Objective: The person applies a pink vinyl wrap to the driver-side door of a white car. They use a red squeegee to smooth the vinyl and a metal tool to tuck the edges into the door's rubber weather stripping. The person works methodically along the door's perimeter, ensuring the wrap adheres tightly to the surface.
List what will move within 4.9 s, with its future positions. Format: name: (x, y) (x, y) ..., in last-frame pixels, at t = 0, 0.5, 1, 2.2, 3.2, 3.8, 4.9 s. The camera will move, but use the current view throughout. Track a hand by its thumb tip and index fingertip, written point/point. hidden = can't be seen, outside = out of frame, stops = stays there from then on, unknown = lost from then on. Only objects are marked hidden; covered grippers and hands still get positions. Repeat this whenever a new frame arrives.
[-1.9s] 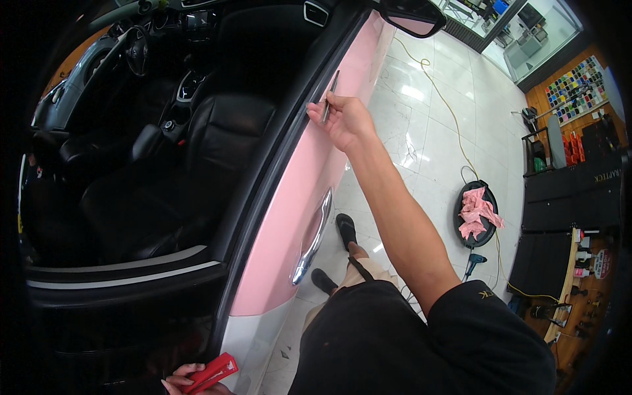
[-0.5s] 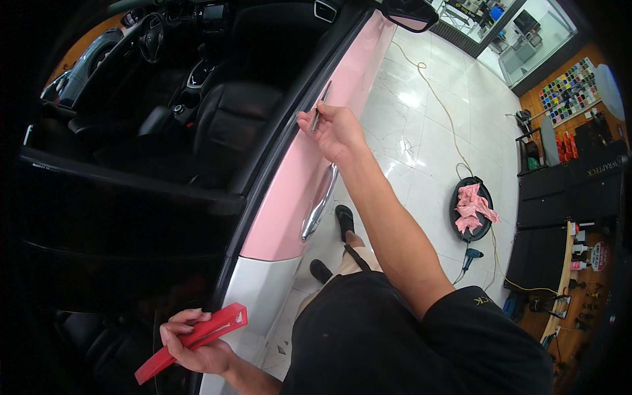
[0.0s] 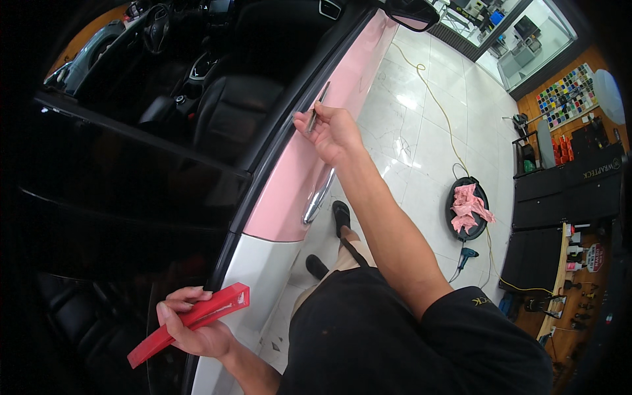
red plastic wedge squeegee: (192, 320) (191, 320) (191, 319) (185, 297) (188, 301) (176, 374) (178, 366)
slim metal knife tool: (318, 107) (308, 126) (299, 139) (283, 165) (260, 224) (251, 248) (245, 274)
left hand: (166, 308)/(187, 304) (168, 305)/(189, 300) (165, 304)/(188, 299) (161, 276)/(188, 269) (160, 281)/(188, 277) (143, 377)/(160, 362) (137, 371)/(152, 359)
right hand: (319, 104)/(312, 108) (309, 120)/(301, 125) (302, 135)/(292, 139) (284, 159)/(274, 163) (258, 217)/(248, 234) (247, 248)/(238, 260) (244, 268)/(233, 278)

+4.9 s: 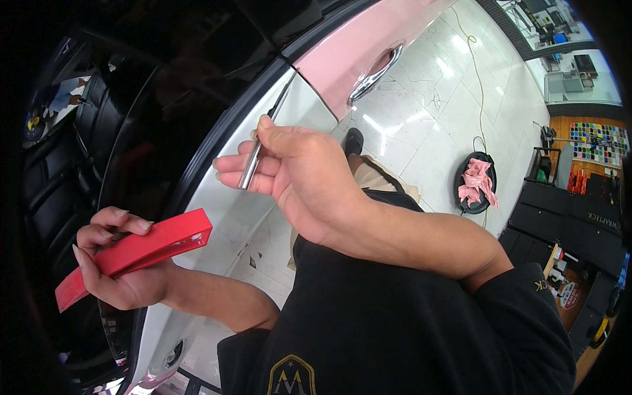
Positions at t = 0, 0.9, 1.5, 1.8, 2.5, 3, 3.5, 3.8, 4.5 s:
red plastic wedge squeegee: (136, 252) (133, 257) (308, 191) (355, 172) (420, 212) (416, 222) (458, 242) (484, 232) (473, 112)
slim metal knife tool: (265, 130) (409, 79) (379, 96) (412, 123) (450, 142) (458, 139) (477, 154) (499, 171) (483, 77)
pink-wrapped car door: (363, 47) (363, 47) (393, 34) (438, 71) (466, 101) (470, 100) (485, 96) stops
left hand: (82, 254)/(105, 236) (102, 250)/(119, 233) (317, 153)/(305, 151) (369, 138)/(348, 139) (426, 182)/(413, 181) (433, 189)/(423, 190) (467, 222)/(461, 205) (515, 236)/(506, 202) (474, 186)/(470, 177)
right hand: (268, 117)/(245, 137) (405, 96)/(403, 79) (378, 102)/(378, 85) (406, 125)/(405, 108) (448, 141)/(440, 132) (457, 139)/(447, 130) (485, 155)/(473, 160) (501, 194)/(483, 179) (484, 99)/(479, 90)

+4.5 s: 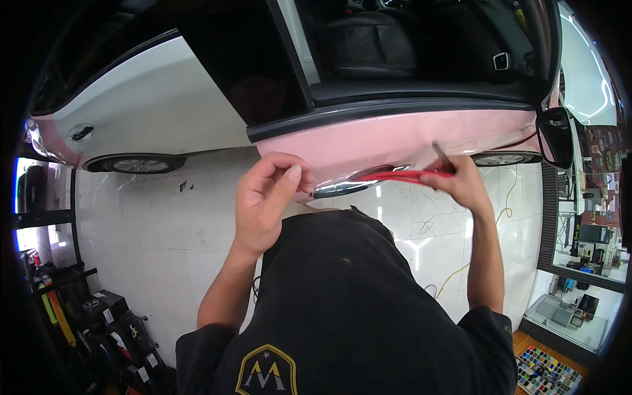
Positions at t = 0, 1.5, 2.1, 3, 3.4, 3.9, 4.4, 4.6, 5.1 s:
red plastic wedge squeegee: (403, 177) (396, 165) stops
slim metal knife tool: (444, 158) (406, 226) (405, 230) (416, 230) (389, 256) hidden hidden hidden hidden
pink-wrapped car door: (407, 134) (407, 134) (407, 134) (414, 123) (392, 123) (393, 132) (368, 135) (374, 136) (389, 131)
left hand: (292, 171)/(302, 169) (243, 165)/(254, 159) (236, 142)/(244, 135) (222, 153)/(227, 151) (245, 191)/(242, 194) (245, 157)/(254, 153) (271, 143)/(266, 135) (272, 147)/(268, 140) (275, 151)/(270, 137)
right hand: (429, 178)/(433, 171) (405, 227)/(402, 224) (399, 237)/(397, 236) (416, 229)/(415, 227) (383, 255)/(384, 249) (394, 245)/(392, 242) (343, 116)/(337, 104) (329, 109)/(328, 102) (337, 109)/(338, 105)

